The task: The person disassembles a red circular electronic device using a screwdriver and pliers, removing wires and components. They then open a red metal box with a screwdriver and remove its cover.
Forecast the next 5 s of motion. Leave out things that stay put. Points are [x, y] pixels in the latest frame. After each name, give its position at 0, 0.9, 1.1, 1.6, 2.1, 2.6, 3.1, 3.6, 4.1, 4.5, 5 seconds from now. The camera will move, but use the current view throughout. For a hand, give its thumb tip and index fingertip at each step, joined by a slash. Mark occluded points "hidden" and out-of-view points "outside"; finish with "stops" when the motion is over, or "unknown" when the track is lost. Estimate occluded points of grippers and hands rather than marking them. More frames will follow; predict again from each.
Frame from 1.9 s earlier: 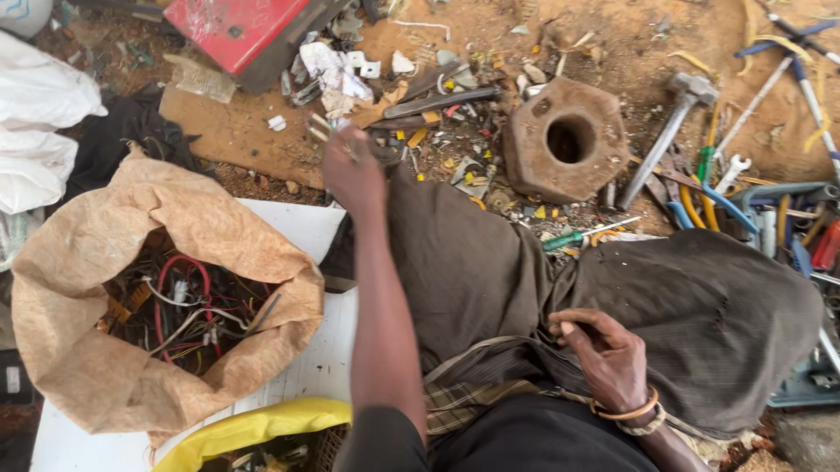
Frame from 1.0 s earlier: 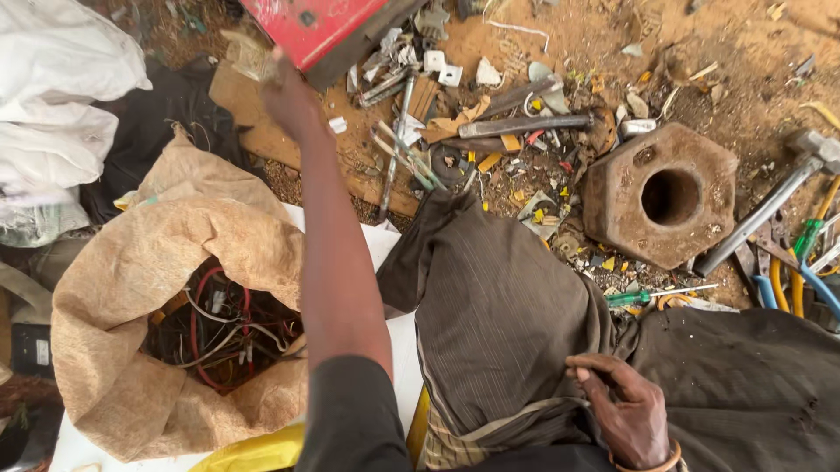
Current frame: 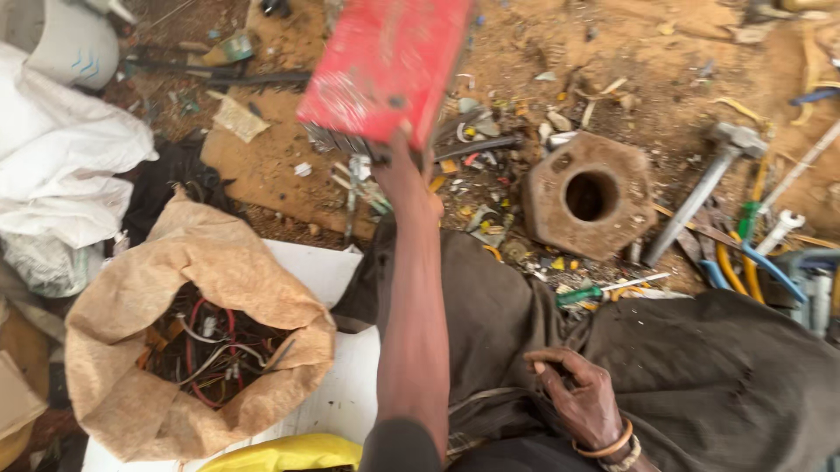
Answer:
red metal box: [387, 68] [592, 149] [594, 151] [591, 153] [591, 153] [594, 160] [591, 164] [590, 159] [583, 162] [606, 162] [627, 176]
blue-handled cutting pliers: [724, 252] [724, 252] [724, 252] [724, 252] [724, 252] [724, 252] [724, 252] [724, 252] [715, 247] outside [613, 338]
thin reddish wire piece: hidden hidden hidden hidden hidden hidden [490, 281] [494, 269] [497, 257] [500, 249] [511, 278]
left hand: [403, 127]/[389, 131] [485, 164]/[471, 157] [486, 173]/[481, 172] [498, 174]/[494, 176] [487, 175]/[486, 176] [477, 193]/[475, 200] [510, 248]/[503, 257] [509, 230]/[499, 234] [481, 214]/[473, 198] [502, 212]/[500, 187] [521, 228]/[518, 229]
right hand: [540, 366]/[534, 354] [574, 321]/[568, 313] [564, 324]/[559, 315] [544, 334]/[540, 325] [548, 332]/[545, 322] [522, 250]/[549, 204] [563, 259]/[575, 220] [716, 272]/[746, 250] [723, 252]/[730, 240] outside [602, 340]/[589, 292]

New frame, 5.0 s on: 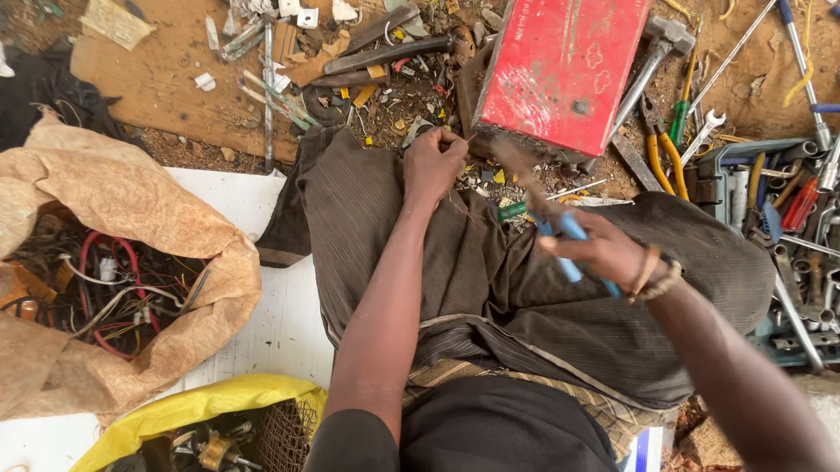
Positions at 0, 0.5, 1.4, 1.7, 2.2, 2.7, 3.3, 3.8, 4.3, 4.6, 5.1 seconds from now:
red metal box: [562, 63] [562, 63] [562, 63] [562, 63] [562, 63] [555, 74] [544, 49] [537, 7] stops
blue-handled cutting pliers: [551, 223] [529, 178] [642, 159] [660, 136] [671, 154] stops
green-handled screwdriver: [545, 199] [545, 199] [545, 199] [545, 199] [545, 199] [545, 199] [545, 199] [545, 199] [545, 200] [548, 198] outside
thin reddish wire piece: [455, 201] [469, 215] hidden hidden hidden hidden hidden hidden hidden hidden hidden
left hand: [462, 145]/[459, 148] [474, 158]/[468, 160] [262, 390]/[247, 332] [401, 364]/[396, 354] [414, 198]/[410, 190] [459, 119]/[452, 108] [474, 129]/[456, 101] [480, 146]/[482, 116] [444, 133]/[448, 136] [442, 135]/[441, 142] [505, 90]/[496, 78]
right hand: [545, 246]/[532, 204] [527, 206]/[544, 186] [621, 162]/[622, 150] [643, 130]/[661, 126] [591, 134]/[599, 131] [596, 140]/[588, 124] [620, 76]/[597, 90] [581, 117]/[593, 104] [499, 216]/[488, 205] [492, 215]/[484, 202] [686, 193]/[721, 200]

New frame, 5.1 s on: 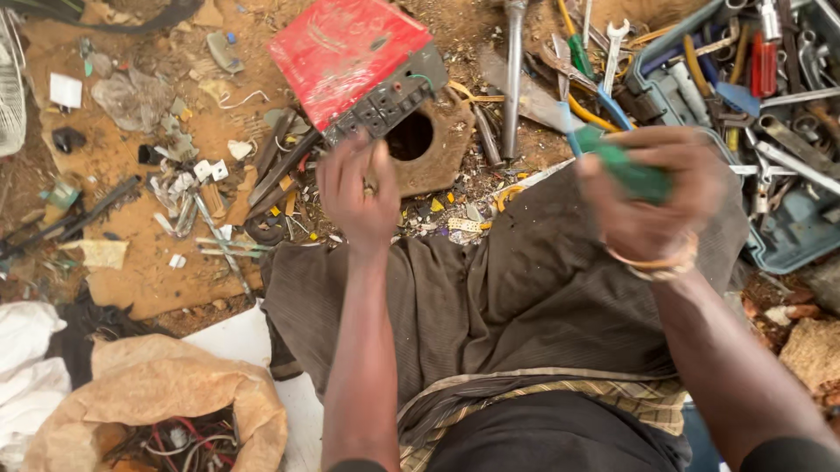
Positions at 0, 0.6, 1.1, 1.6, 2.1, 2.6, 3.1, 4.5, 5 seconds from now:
red metal box: [358, 68] [367, 56] [374, 65] [375, 66] [373, 64] [372, 58] [367, 50] [338, 55] [351, 59]
green-handled screwdriver: [597, 147] [499, 128] [491, 142] [484, 143] [468, 132] [486, 124] [489, 116] [559, 66] [485, 133]
left hand: [386, 146]/[374, 141] [450, 79]/[400, 34] [443, 77]/[403, 34] [446, 79]/[405, 29] [460, 88]/[413, 32] [465, 79]/[414, 33] [459, 75]/[414, 34] [450, 36]/[445, 36] [389, 119]/[359, 102]
right hand: [584, 155]/[616, 147] [538, 146]/[544, 121] [526, 160]/[533, 136] [524, 160]/[529, 137] [524, 155]/[519, 128] [545, 128]/[568, 121] [546, 132]/[557, 124] [588, 95]/[599, 81] [542, 143]/[541, 140]

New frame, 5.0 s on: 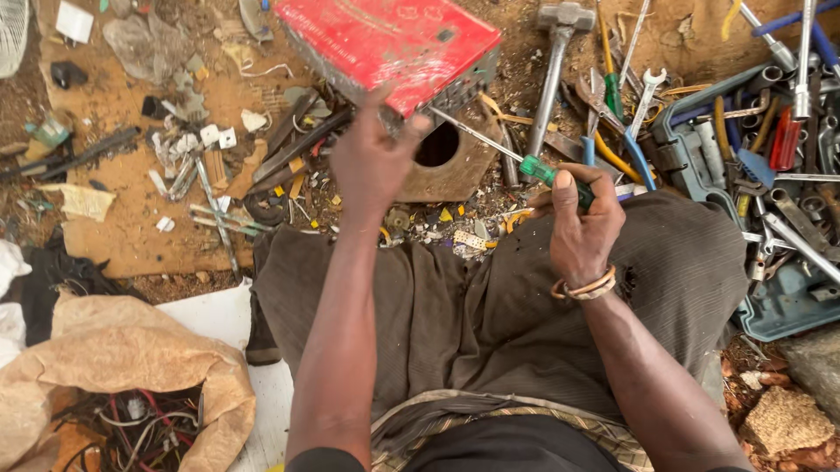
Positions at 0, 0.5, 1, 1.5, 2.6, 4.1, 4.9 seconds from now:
red metal box: [390, 52] [406, 61] [408, 63] [408, 66] [414, 72] [405, 75] [405, 75]
green-handled screwdriver: [520, 160] [520, 170] [519, 171] [519, 174] [521, 169] [584, 160] [595, 150]
left hand: [415, 120]/[388, 97] [440, 116]/[417, 82] [444, 112]/[417, 82] [446, 112]/[418, 83] [451, 109]/[420, 82] [252, 357]/[239, 361] [274, 360]/[256, 360]
right hand: [564, 176]/[562, 171] [558, 193]/[560, 182] [549, 197]/[559, 185] [554, 191]/[552, 194] [541, 196]/[570, 179] [620, 187]/[612, 180] [630, 183]/[609, 174]

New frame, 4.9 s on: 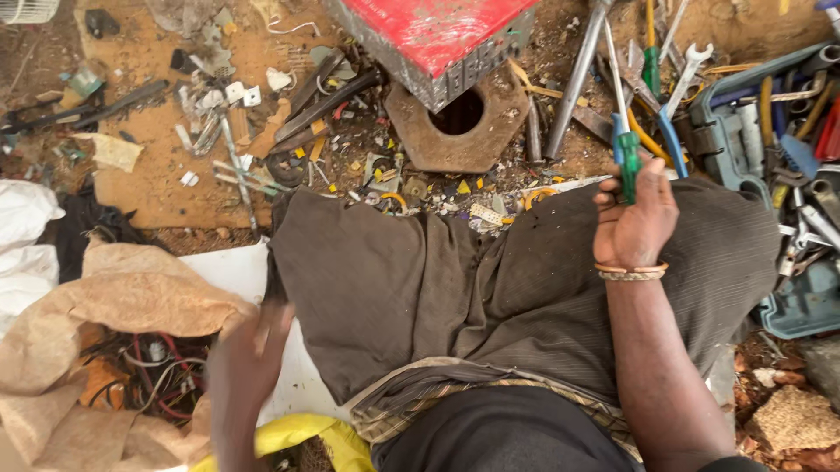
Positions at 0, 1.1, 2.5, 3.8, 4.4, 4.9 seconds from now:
red metal box: [430, 37] hidden [404, 70] [385, 74] stops
green-handled screwdriver: [625, 128] [610, 124] [559, 203] [512, 193] [513, 187] [518, 182]
right hand: [659, 164]/[637, 155] [630, 155]/[619, 151] [591, 215]/[594, 207] [536, 205]/[543, 196] [531, 208]/[546, 193] [548, 195]/[558, 178]

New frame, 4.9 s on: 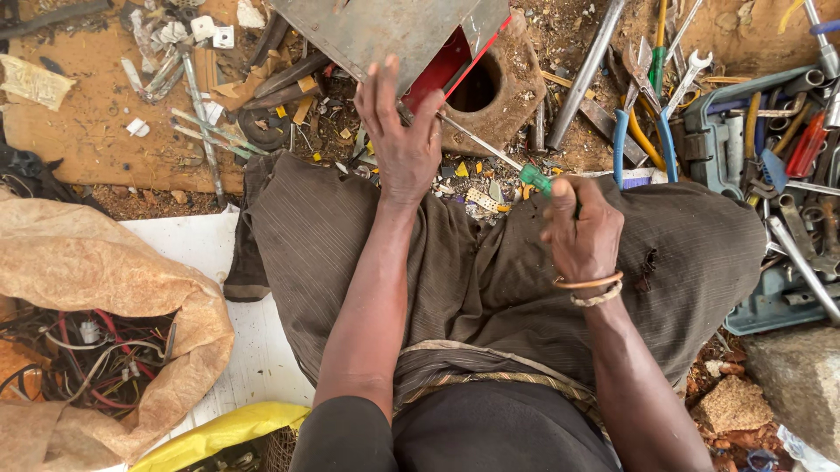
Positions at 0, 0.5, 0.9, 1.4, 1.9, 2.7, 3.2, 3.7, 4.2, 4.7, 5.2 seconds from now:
red metal box: [391, 33] [387, 25] [382, 25] [378, 34] [375, 37] [374, 34] [370, 42] [337, 77] stops
green-handled screwdriver: [521, 169] [553, 155] [582, 100] [573, 107] [567, 110] [574, 99] [558, 127] [528, 164] [509, 159] [525, 158] [525, 156]
left hand: [438, 105]/[441, 88] [445, 107]/[433, 114] [477, 99]/[485, 117] [499, 58]/[500, 47] [469, 52]/[482, 45] [431, 72]/[442, 83] [423, 88]/[434, 97] [393, 123]/[406, 134] [404, 122]/[411, 130] [409, 117]/[434, 109] [458, 115]/[461, 86]
right hand: [554, 186]/[561, 170] [582, 175]/[595, 168] [621, 119]/[626, 115] [605, 126]/[609, 124] [610, 122]/[597, 139] [608, 119]/[616, 112] [594, 147]/[597, 140] [552, 176]/[547, 171] [523, 177]/[520, 151] [541, 168]/[565, 155] [542, 181]/[564, 171]

